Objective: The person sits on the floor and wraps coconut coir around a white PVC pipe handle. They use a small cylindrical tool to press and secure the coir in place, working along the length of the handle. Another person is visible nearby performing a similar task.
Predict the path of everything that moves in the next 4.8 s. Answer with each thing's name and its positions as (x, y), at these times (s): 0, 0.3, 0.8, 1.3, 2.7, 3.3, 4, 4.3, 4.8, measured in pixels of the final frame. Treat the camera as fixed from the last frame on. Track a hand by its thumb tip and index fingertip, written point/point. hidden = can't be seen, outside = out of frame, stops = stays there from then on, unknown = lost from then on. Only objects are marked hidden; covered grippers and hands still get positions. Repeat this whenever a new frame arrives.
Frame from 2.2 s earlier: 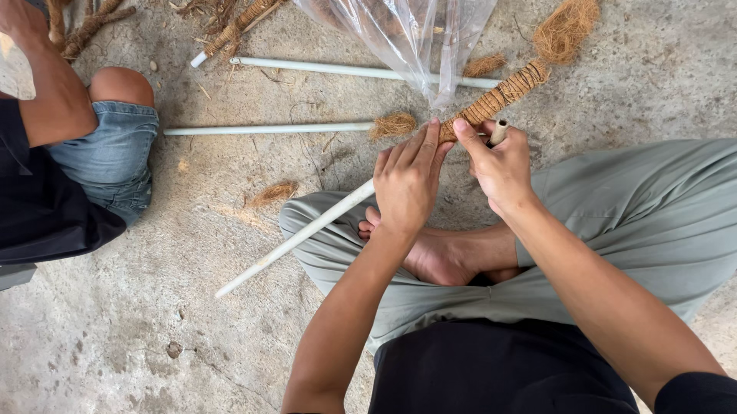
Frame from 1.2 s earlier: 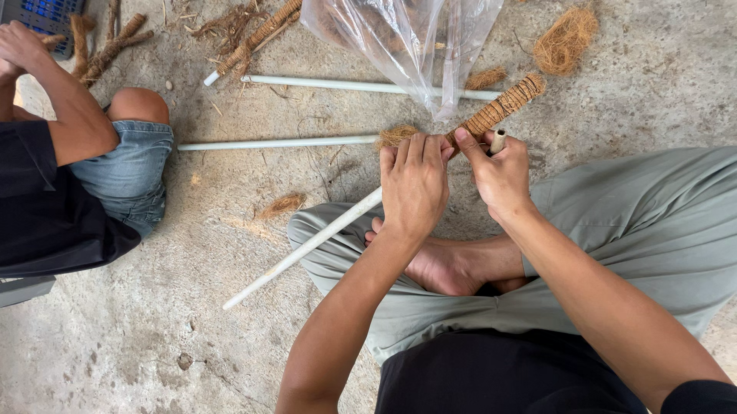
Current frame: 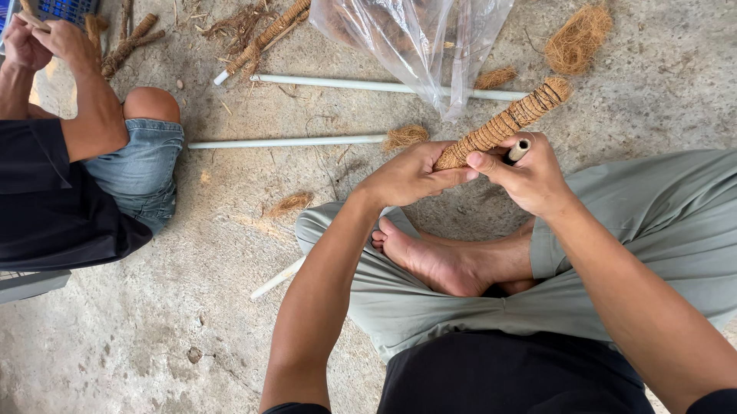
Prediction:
coir-wrapped white PVC pipe: (424, 175) (423, 173) (426, 178) (419, 176) (447, 225) (423, 188) (416, 194) (418, 205) (421, 203)
small tube spool of black thread: (517, 152) (515, 154) (522, 152) (521, 157) (513, 155) (494, 160) (476, 164) (474, 172) (497, 160)
left hand: (473, 176)/(473, 169) (466, 175)/(457, 170) (479, 175)/(462, 177) (471, 165)/(458, 152) (508, 235)/(495, 226) (480, 187)/(465, 184) (449, 181)/(442, 187) (446, 189)/(433, 194) (459, 187)/(455, 196)
right hand: (475, 158)/(476, 162) (474, 156)/(483, 168) (507, 143)/(509, 163) (496, 150)/(503, 177) (485, 175)/(524, 194) (466, 143)/(458, 144) (453, 176)/(463, 189) (453, 186)/(462, 199) (473, 155)/(467, 175)

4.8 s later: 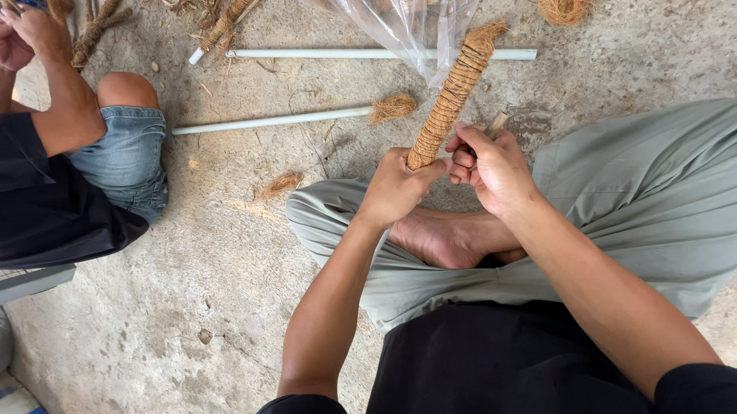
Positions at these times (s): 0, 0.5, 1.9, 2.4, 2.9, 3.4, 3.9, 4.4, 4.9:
coir-wrapped white PVC pipe: (408, 184) (374, 179) (432, 226) (432, 233) (432, 228) (415, 195) (399, 189) (391, 189) (382, 176)
small tube spool of black thread: (488, 131) (512, 153) (515, 164) (516, 205) (537, 186) (514, 184) (494, 183) (516, 173) (458, 238)
left hand: (447, 165)/(444, 174) (410, 143)/(401, 160) (486, 238)/(477, 235) (494, 249)/(477, 248) (495, 235)/(475, 240) (478, 175)/(458, 173) (441, 170)/(430, 171) (426, 171)/(410, 180) (418, 144)/(406, 155)
right hand: (462, 127)/(457, 150) (485, 145)/(481, 174) (467, 181)/(497, 180) (468, 211)/(518, 212) (485, 202)/(522, 216) (478, 163)/(478, 181) (457, 175)/(477, 210) (484, 159)/(483, 192) (437, 220)/(468, 228)

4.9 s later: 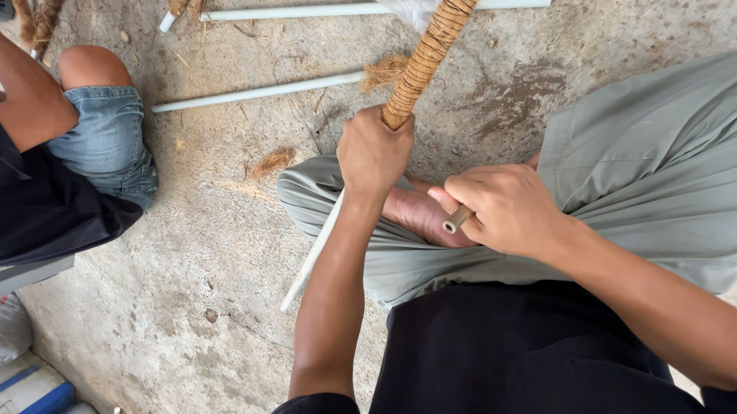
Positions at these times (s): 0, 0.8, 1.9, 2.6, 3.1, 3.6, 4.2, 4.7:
coir-wrapped white PVC pipe: (373, 152) (461, 201) (428, 154) (417, 160) (414, 158) (409, 152) (433, 160) (463, 201)
small tube spool of black thread: (459, 217) (486, 160) (515, 146) (513, 145) (514, 142) (534, 135) (473, 187) (503, 160)
left hand: (409, 112)/(398, 126) (513, 195)/(492, 194) (470, 134)/(453, 136) (464, 137)/(446, 139) (455, 141)/(440, 140) (449, 134)/(438, 131) (475, 145)/(465, 147) (526, 213)/(503, 193)
right hand: (436, 199)/(470, 205) (499, 153)/(490, 150) (481, 141)/(488, 162) (481, 140)/(489, 165) (480, 135)/(490, 163) (503, 124)/(504, 155) (483, 178)/(493, 177) (512, 170)/(545, 170)

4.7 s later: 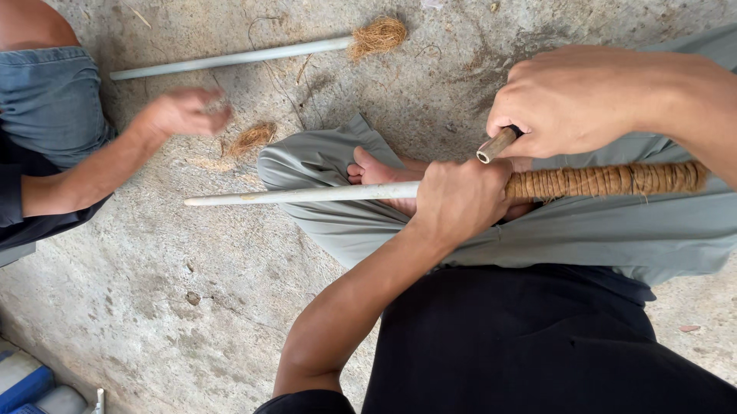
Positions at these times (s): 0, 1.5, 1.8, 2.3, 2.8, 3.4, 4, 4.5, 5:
coir-wrapped white PVC pipe: (456, 187) (437, 158) (453, 148) (489, 110) (473, 129) (468, 172) (449, 184) (449, 160) (442, 167)
small tube spool of black thread: (499, 144) (509, 109) (537, 82) (599, 32) (567, 53) (548, 129) (526, 139) (513, 127) (526, 128)
left hand: (521, 198)/(497, 178) (472, 125)/(460, 144) (485, 147)/(468, 126) (361, 105)/(372, 99) (404, 90)/(417, 91) (503, 116)/(518, 123) (497, 183)/(494, 158) (471, 140)/(458, 107) (486, 140)/(476, 156)
right hand: (509, 154)/(542, 154) (462, 121)/(459, 125) (486, 91)/(484, 100) (554, 34)/(552, 52) (531, 54)/(533, 77) (499, 135)/(501, 149) (483, 156)/(482, 163) (469, 138)/(468, 139) (490, 123)/(480, 141)

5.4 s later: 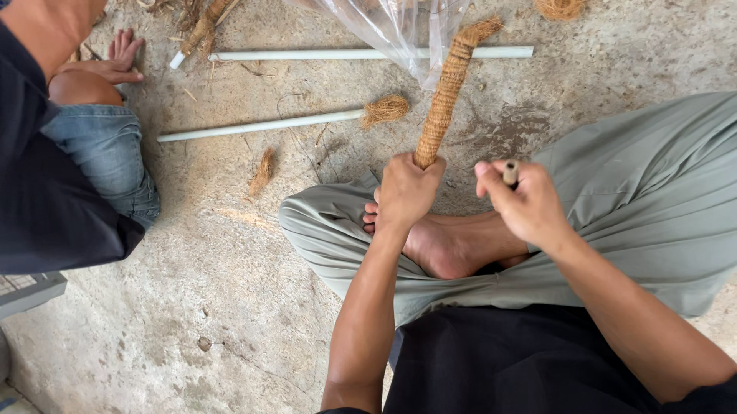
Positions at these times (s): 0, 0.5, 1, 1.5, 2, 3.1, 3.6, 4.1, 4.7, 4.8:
coir-wrapped white PVC pipe: (411, 192) (400, 197) (428, 223) (453, 239) (435, 221) (390, 177) (413, 194) (433, 223) (445, 222) (439, 214)
small tube spool of black thread: (510, 175) (467, 233) (483, 182) (499, 167) (499, 172) (505, 183) (479, 221) (505, 168) (515, 173) (514, 169)
left hand: (437, 160)/(427, 179) (449, 158)/(442, 167) (496, 225)/(475, 228) (498, 245)/(481, 238) (494, 205)/(463, 204) (424, 141)/(417, 152) (465, 178)/(460, 181) (501, 233)/(483, 229) (505, 218)/(480, 217) (505, 200)/(474, 203)
right hand: (480, 169)/(484, 194) (463, 224)/(482, 222) (485, 196)/(485, 186) (476, 191)/(508, 188) (467, 183)/(479, 202) (477, 177)/(480, 200) (471, 211)/(492, 210) (477, 181)/(515, 184) (480, 180)/(500, 205) (479, 175)/(483, 197)

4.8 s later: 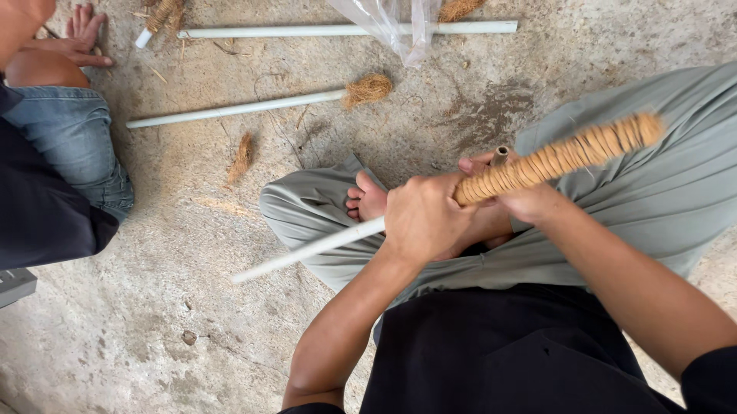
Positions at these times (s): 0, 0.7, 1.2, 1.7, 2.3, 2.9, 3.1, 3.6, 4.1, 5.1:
coir-wrapped white PVC pipe: (425, 208) (419, 201) (398, 196) (408, 191) (436, 232) (446, 231) (434, 211) (437, 186) (450, 170) (450, 170)
small tube spool of black thread: (500, 159) (496, 162) (507, 159) (481, 229) (487, 180) (491, 160) (485, 149) (486, 161) (471, 144) (467, 147)
left hand: (492, 192)/(460, 196) (453, 174)/(438, 187) (430, 163)/(420, 182) (441, 164)/(429, 170) (486, 248)/(473, 235) (488, 218)/(478, 214) (469, 185)/(477, 181) (421, 141)/(435, 114) (451, 155)/(447, 127) (475, 157)/(459, 145)
right hand: (465, 166)/(469, 188) (464, 158)/(483, 185) (474, 156)/(488, 188) (460, 215)/(486, 224) (462, 201)/(501, 188) (462, 174)/(482, 194) (460, 157)/(455, 172) (464, 151)/(470, 180) (465, 153)/(486, 149) (466, 140)/(476, 123)

